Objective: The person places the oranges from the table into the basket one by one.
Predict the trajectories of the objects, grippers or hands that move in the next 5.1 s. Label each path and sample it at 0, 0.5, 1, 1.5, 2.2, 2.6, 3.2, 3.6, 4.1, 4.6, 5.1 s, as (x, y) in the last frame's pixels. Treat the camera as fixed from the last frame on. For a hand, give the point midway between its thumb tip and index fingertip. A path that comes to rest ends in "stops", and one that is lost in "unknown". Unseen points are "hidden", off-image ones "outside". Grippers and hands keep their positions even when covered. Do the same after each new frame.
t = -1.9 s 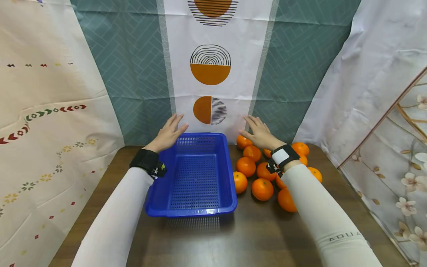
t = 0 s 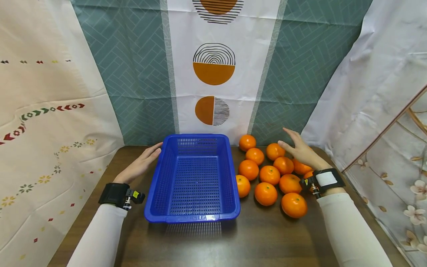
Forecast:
orange: (310, 179) (310, 179) (310, 179) (310, 179) (313, 180) (312, 179) (312, 178) (313, 177) (314, 169) (306, 162) (297, 157)
left hand: (158, 148) (158, 149) (159, 152) (160, 155) (162, 157) stops
right hand: (280, 135) (294, 141) (310, 150) (313, 157) (309, 170) (309, 175) (310, 177) (310, 178) (314, 166) (306, 159) (296, 155)

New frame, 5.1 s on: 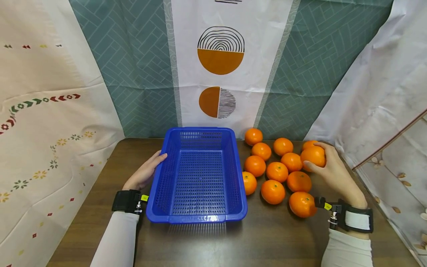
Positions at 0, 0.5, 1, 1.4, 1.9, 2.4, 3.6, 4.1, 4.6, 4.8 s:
orange: (314, 158) (298, 157) (285, 151) (277, 153) (265, 147) (258, 145) (223, 135) (211, 134) (199, 137) (196, 138)
right hand: (309, 152) (293, 152) (279, 149) (270, 149) (258, 144) (251, 142) (214, 133) (203, 132) (191, 136) (188, 138)

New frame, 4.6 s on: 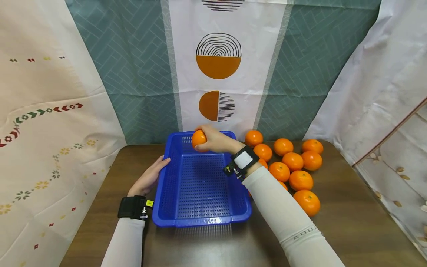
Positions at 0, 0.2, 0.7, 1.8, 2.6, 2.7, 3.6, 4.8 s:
orange: (201, 140) (198, 142) (191, 146) (186, 156) stops
right hand: (193, 140) (190, 142) (185, 145) (178, 158) (179, 153) (178, 150) (189, 129) (224, 110)

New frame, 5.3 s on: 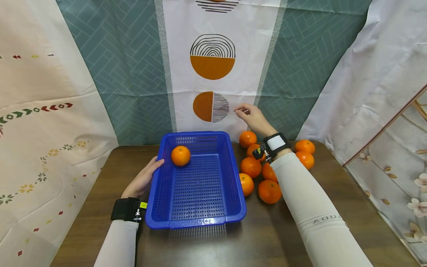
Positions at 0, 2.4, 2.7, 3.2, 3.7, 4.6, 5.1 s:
orange: (248, 139) hidden (247, 139) (246, 138) (247, 132) (232, 120) (213, 120)

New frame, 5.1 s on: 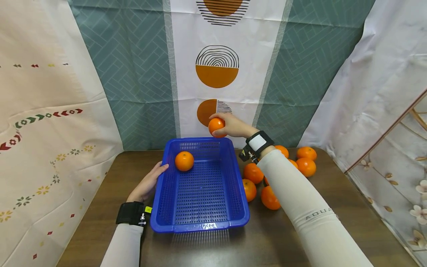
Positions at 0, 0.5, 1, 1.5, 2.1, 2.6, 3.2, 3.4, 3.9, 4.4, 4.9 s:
orange: (218, 128) (210, 134) (197, 144) (194, 152) (202, 156) (202, 159) (203, 158) (203, 159) (203, 159) (207, 172) (207, 172)
right hand: (210, 126) (202, 133) (193, 143) (192, 151) (194, 158) (196, 159) (196, 158) (196, 157) (196, 153) (196, 151) (197, 144)

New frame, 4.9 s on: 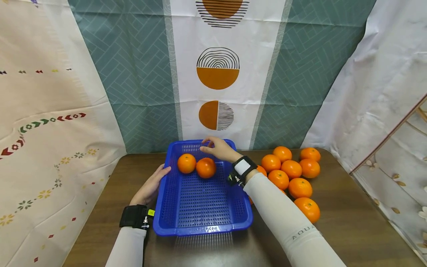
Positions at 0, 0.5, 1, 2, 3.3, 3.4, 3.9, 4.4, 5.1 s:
orange: (258, 176) (258, 176) (258, 176) (258, 176) (256, 176) (257, 176) (256, 176) (255, 164) (252, 153)
right hand: (199, 146) (206, 137) (218, 133) (242, 151) (247, 171) (246, 171) (245, 177) (246, 164) (244, 152)

